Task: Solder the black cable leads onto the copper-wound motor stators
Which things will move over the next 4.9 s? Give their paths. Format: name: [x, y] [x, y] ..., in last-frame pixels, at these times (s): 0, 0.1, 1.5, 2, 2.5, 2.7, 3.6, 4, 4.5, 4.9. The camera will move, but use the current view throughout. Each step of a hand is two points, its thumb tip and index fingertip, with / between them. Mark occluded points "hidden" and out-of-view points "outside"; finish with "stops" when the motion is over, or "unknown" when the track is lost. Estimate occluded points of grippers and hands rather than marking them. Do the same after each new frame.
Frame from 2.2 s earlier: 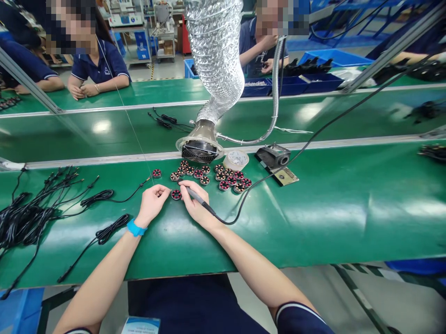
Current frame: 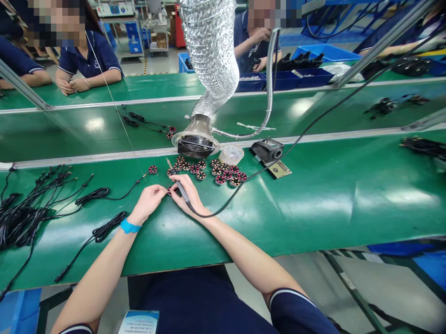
soldering iron: [181, 189] [182, 187] [201, 188] [197, 189] [179, 193] stops
right hand: [174, 190]/[169, 178] [175, 188]/[170, 177] [191, 183]/[186, 188] [185, 181]/[180, 182] [172, 191]/[166, 179] [173, 191]/[165, 182] [176, 198]/[166, 184] [173, 194]/[166, 185] stops

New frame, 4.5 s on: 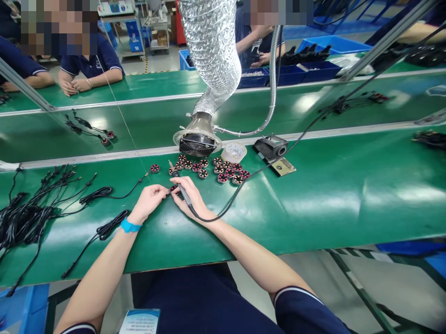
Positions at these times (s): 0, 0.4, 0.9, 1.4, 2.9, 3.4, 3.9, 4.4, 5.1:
soldering iron: [183, 190] [182, 190] [190, 192] [199, 195] [181, 194] [180, 191] [183, 190] [182, 190] [180, 192]
bundled black cable: [111, 225] [112, 226] [112, 225] [112, 225] [112, 225] [111, 226] [104, 231] [107, 229] [108, 229]
right hand: [176, 194]/[170, 181] [176, 193]/[170, 182] [180, 187]/[176, 182] [187, 189]/[183, 194] [174, 197]/[169, 180] [176, 194]/[169, 181] [178, 192]/[172, 179] [175, 194]/[170, 181] [176, 191]/[168, 183]

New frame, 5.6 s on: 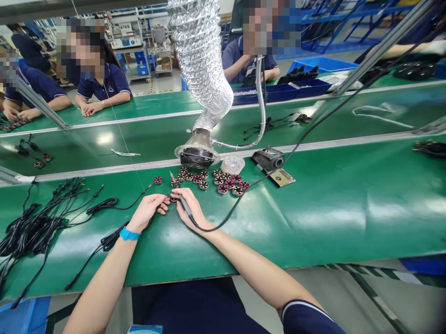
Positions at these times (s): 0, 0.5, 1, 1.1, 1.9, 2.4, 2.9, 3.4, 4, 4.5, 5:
soldering iron: [183, 201] [190, 198] [192, 200] [190, 199] [192, 201] [195, 199] [191, 203] [189, 205] [187, 208] [184, 209] [183, 211]
thin solder wire: [136, 167] [144, 162] [158, 158] [152, 155] [147, 137] [140, 141] [133, 145] hidden hidden [71, 165] [26, 171]
copper-wound motor stator: [174, 198] [175, 197] [171, 191] [166, 187] [157, 151] [172, 138] [164, 140] [154, 141] [143, 141] [100, 155] [100, 155]
copper-wound motor stator: [158, 180] [158, 180] [161, 179] [161, 179] [155, 151] [159, 145] [163, 139] [153, 140] [141, 138] [93, 159] [93, 159]
bundled black cable: [111, 238] [112, 241] [147, 225] [145, 224] [130, 209] [140, 193] [149, 178] [140, 177] [85, 134] [59, 157] [59, 157]
bundled black cable: [102, 205] [102, 205] [102, 205] [102, 205] [130, 202] [139, 187] [148, 172] [142, 172] [86, 130] [57, 154] [57, 154]
bunch of black cables: hidden hidden hidden hidden hidden hidden hidden hidden hidden [63, 203] [37, 230]
left hand: [169, 196]/[171, 200] [158, 188]/[162, 193] [173, 193]/[169, 189] [168, 189]/[165, 185] [161, 155]/[158, 152] [176, 140]/[172, 140] [147, 165]/[142, 163] [143, 182]/[133, 178] [91, 142]/[74, 132] [83, 203]/[78, 205] [50, 210]/[51, 209]
right hand: [181, 202]/[173, 192] [188, 193]/[181, 185] [189, 193]/[182, 183] [188, 193]/[181, 183] [191, 195]/[183, 185] [195, 196]/[186, 185] [192, 198]/[180, 190] [190, 198]/[178, 192] [187, 200]/[175, 194] [181, 202]/[172, 196] [177, 204]/[171, 198]

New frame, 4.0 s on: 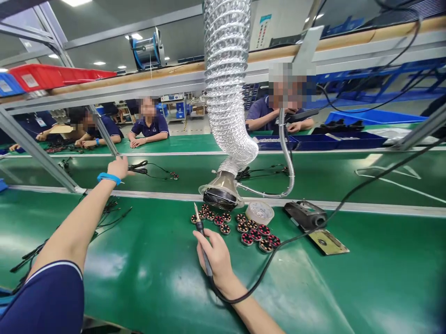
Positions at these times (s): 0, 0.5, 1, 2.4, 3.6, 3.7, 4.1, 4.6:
soldering iron: [204, 250] [201, 251] [200, 253] [200, 244] [281, 312] [278, 310] [263, 299] [205, 249]
thin solder wire: hidden [114, 184] [86, 184] [149, 201] [203, 195] [203, 194] [194, 193] [173, 199]
copper-wound motor stator: [174, 176] [143, 185] stops
copper-wound motor stator: [173, 174] [138, 188] stops
bundled black cable: [137, 169] [119, 184] stops
bundled black cable: [138, 165] [119, 181] stops
bunch of black cables: hidden [98, 215] [74, 234] [123, 252] [120, 257] stops
left hand: [134, 169]/[125, 160] [113, 219]/[108, 219] [88, 219]/[89, 217] [139, 247]/[140, 247] [229, 237]/[232, 237] [227, 237]/[231, 238] [220, 242]/[219, 244] [191, 236]/[196, 237]
right hand: [205, 241]/[194, 232] [199, 242]/[190, 233] [195, 243]/[189, 235] [199, 240]/[191, 231] [272, 287]/[266, 274] [269, 285]/[264, 274] [253, 279]/[249, 268] [198, 244]/[192, 233]

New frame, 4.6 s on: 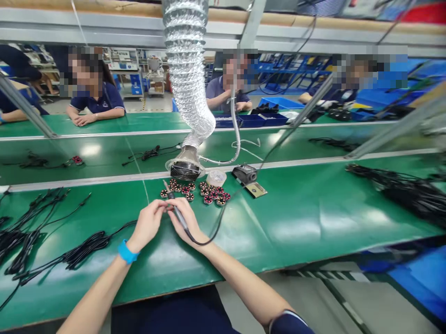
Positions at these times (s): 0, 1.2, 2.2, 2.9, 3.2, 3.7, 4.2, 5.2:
soldering iron: [178, 213] [173, 208] [173, 207] [173, 207] [173, 207] [173, 206] [173, 206] [166, 209]
thin solder wire: [141, 176] [135, 179] stops
left hand: [165, 207]/[169, 207] [155, 209]/[154, 212] [157, 210]/[154, 212] [157, 210]/[154, 212] [157, 211]/[154, 212] [157, 211]/[155, 213] [156, 210]/[154, 212] [157, 214]/[147, 212]
right hand: [171, 211]/[166, 203] [164, 203]/[161, 197] [162, 204]/[162, 197] [162, 204]/[161, 197] [162, 205]/[161, 197] [161, 205]/[162, 197] [160, 206]/[162, 196] [157, 212]/[153, 203]

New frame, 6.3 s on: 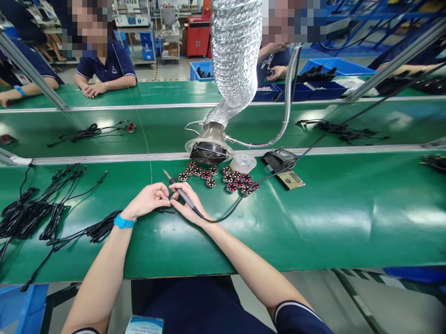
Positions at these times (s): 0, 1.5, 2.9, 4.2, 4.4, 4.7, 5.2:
thin solder wire: [151, 163] [147, 165] [140, 160] [146, 161] stops
left hand: [173, 203]/[168, 197] [174, 193]/[170, 197] [169, 189]/[167, 194] [172, 190]/[177, 187] stops
right hand: [172, 201]/[170, 189] [175, 198]/[173, 185] [181, 196]/[173, 186] [175, 197]/[175, 182] [178, 196]/[175, 183] stops

